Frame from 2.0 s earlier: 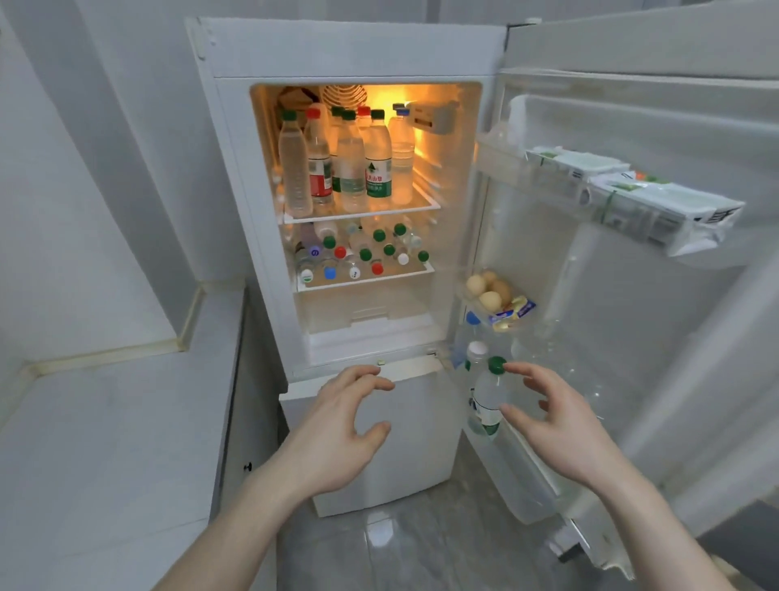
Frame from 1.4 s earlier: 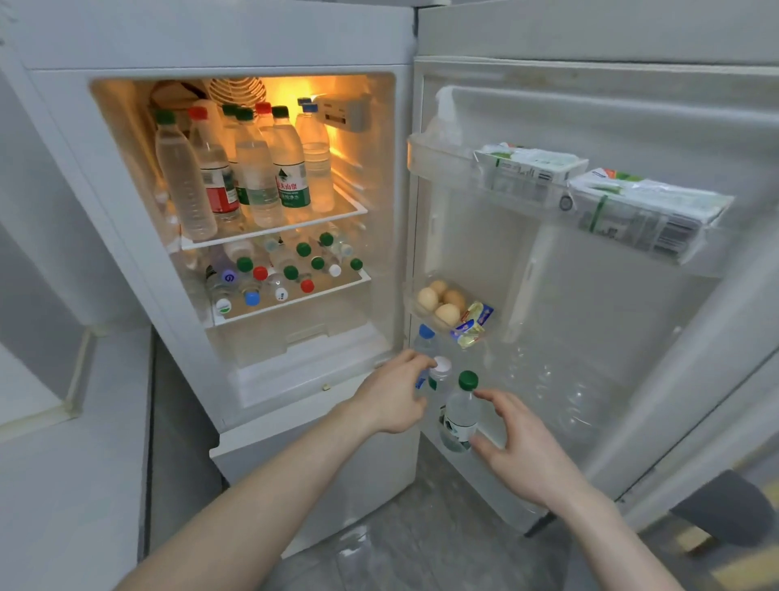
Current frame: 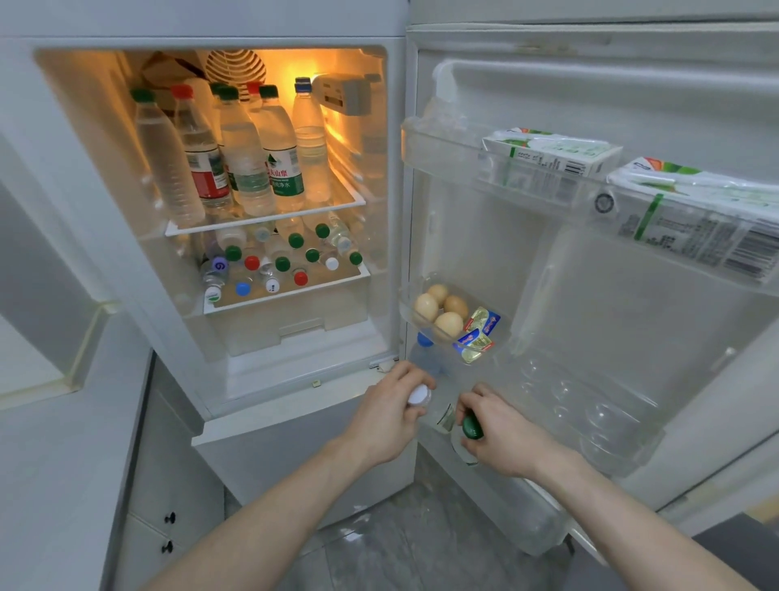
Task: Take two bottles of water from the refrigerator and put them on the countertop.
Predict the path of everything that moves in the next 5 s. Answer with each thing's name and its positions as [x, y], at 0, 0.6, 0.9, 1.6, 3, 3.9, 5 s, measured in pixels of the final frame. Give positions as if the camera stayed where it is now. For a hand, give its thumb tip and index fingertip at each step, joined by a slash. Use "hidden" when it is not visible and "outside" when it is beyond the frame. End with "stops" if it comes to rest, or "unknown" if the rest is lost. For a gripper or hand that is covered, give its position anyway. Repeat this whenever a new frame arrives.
white-capped clear water bottle: [420, 401] [300, 454] [172, 522] outside hidden hidden hidden
green-capped water bottle with green and white label: [466, 439] [391, 428] [247, 491] outside hidden hidden hidden
left hand: [420, 407]/[431, 388] [300, 445]/[304, 418] [170, 512]/[165, 478] outside unknown
right hand: [468, 440]/[464, 426] [392, 415]/[382, 403] [240, 463]/[228, 452] outside unknown

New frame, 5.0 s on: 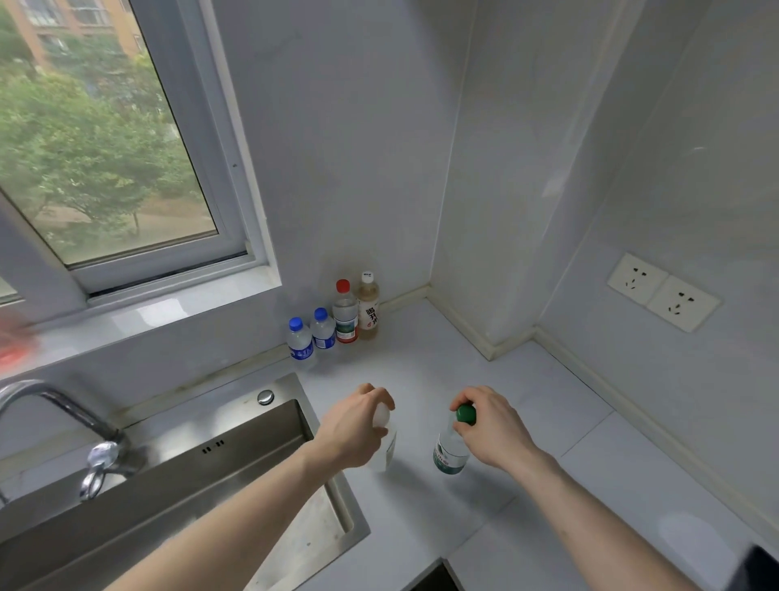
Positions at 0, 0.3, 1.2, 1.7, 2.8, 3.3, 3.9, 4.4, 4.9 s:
white-capped clear water bottle: [383, 441] [396, 408] [407, 336] hidden [388, 298] [388, 298] [388, 298] hidden hidden
green-capped water bottle with green and white label: [454, 444] [455, 407] [452, 344] [432, 305] [412, 282] [411, 288] [411, 288] hidden hidden
left hand: [385, 422]/[391, 402] [396, 390]/[402, 372] [405, 315]/[410, 304] [394, 290]/[400, 279] [376, 294]/[390, 276] [331, 386]/[344, 362] [437, 478]/[461, 452] outside unknown
right hand: [457, 421]/[453, 408] [461, 389]/[455, 380] [456, 335]/[460, 322] [435, 294]/[440, 284] [421, 291]/[421, 259] [399, 369]/[396, 332] [530, 533]/[538, 473] outside unknown

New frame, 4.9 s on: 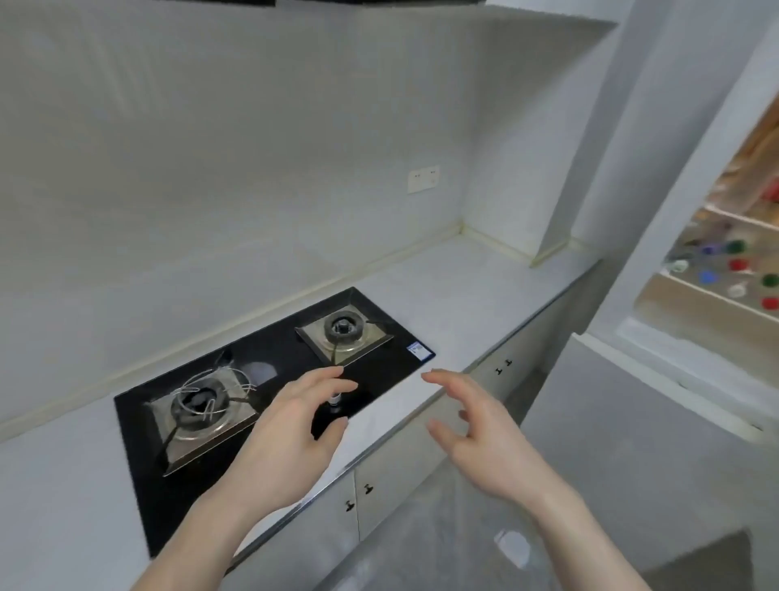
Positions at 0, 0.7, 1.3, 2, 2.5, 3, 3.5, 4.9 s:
green-capped unlabeled water bottle: hidden outside outside outside outside outside outside [685, 300]
left hand: [345, 414]/[359, 382] [612, 366]/[637, 351] [670, 332]/[699, 323] outside outside outside/[769, 129] outside [698, 311]/[708, 280]
right hand: [430, 418]/[423, 373] [704, 411]/[719, 377] outside outside outside outside outside outside

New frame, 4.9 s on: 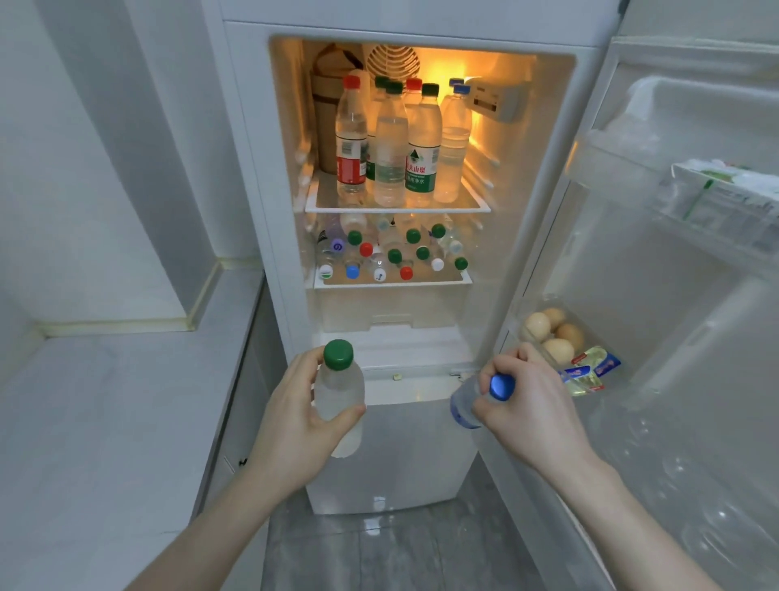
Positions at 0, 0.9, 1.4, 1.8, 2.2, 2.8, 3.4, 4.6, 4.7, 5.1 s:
green-capped unlabeled water bottle: [340, 400] outside outside hidden hidden hidden hidden hidden hidden hidden
blue-capped water bottle with blue label: [477, 402] [217, 560] outside hidden hidden hidden hidden hidden hidden hidden
left hand: [360, 407]/[345, 357] outside outside unknown
right hand: [486, 404]/[488, 400] [203, 558]/[188, 570] outside unknown

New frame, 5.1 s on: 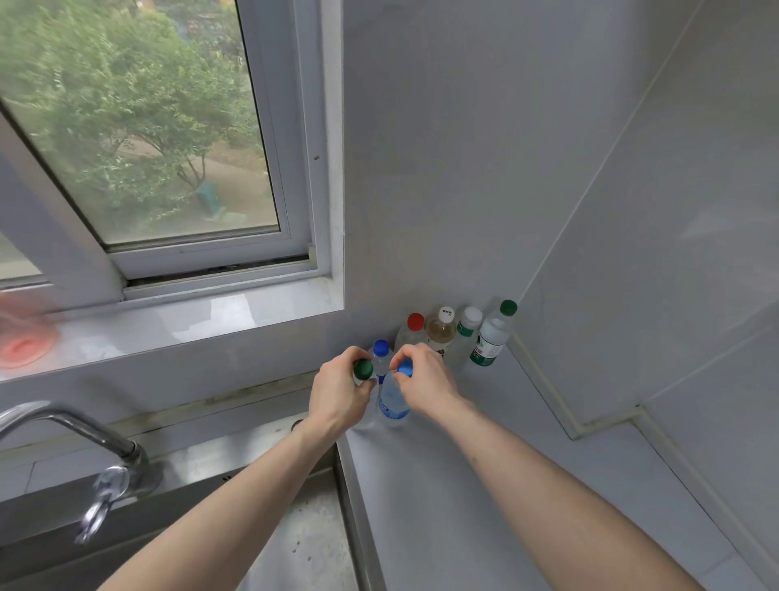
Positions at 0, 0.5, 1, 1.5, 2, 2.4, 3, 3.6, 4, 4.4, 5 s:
left hand: [373, 377]/[368, 361] [366, 371]/[365, 352] [361, 392]/[367, 365] [424, 500]/[442, 473] outside unknown
right hand: [396, 370]/[393, 368] [407, 373]/[392, 352] [419, 408]/[411, 367] [525, 556]/[520, 496] outside unknown

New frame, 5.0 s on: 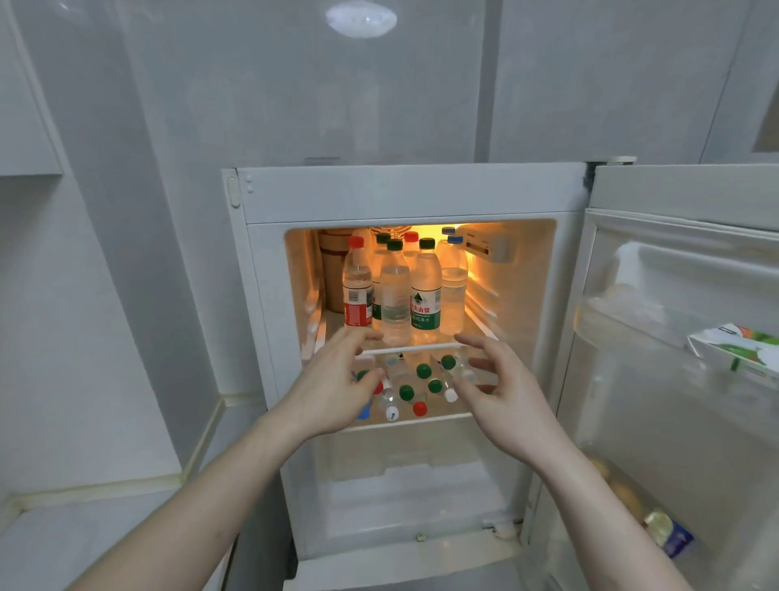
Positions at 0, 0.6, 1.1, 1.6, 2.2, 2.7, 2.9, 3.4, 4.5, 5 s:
green-capped unlabeled water bottle: [394, 294] [394, 294] [396, 291] [391, 295] [325, 347] outside hidden hidden hidden hidden
green-capped water bottle with green and white label: [426, 291] [426, 291] [425, 288] [425, 291] [378, 317] [178, 526] outside hidden hidden hidden
left hand: [382, 365]/[385, 329] [398, 286]/[382, 252] [407, 275]/[383, 248] [403, 286]/[387, 262] [337, 339]/[319, 303] outside unknown
right hand: [456, 374]/[455, 333] [428, 280]/[445, 250] [419, 268]/[433, 247] [412, 282]/[428, 258] [365, 302]/[371, 266] [148, 530]/[133, 471] outside unknown

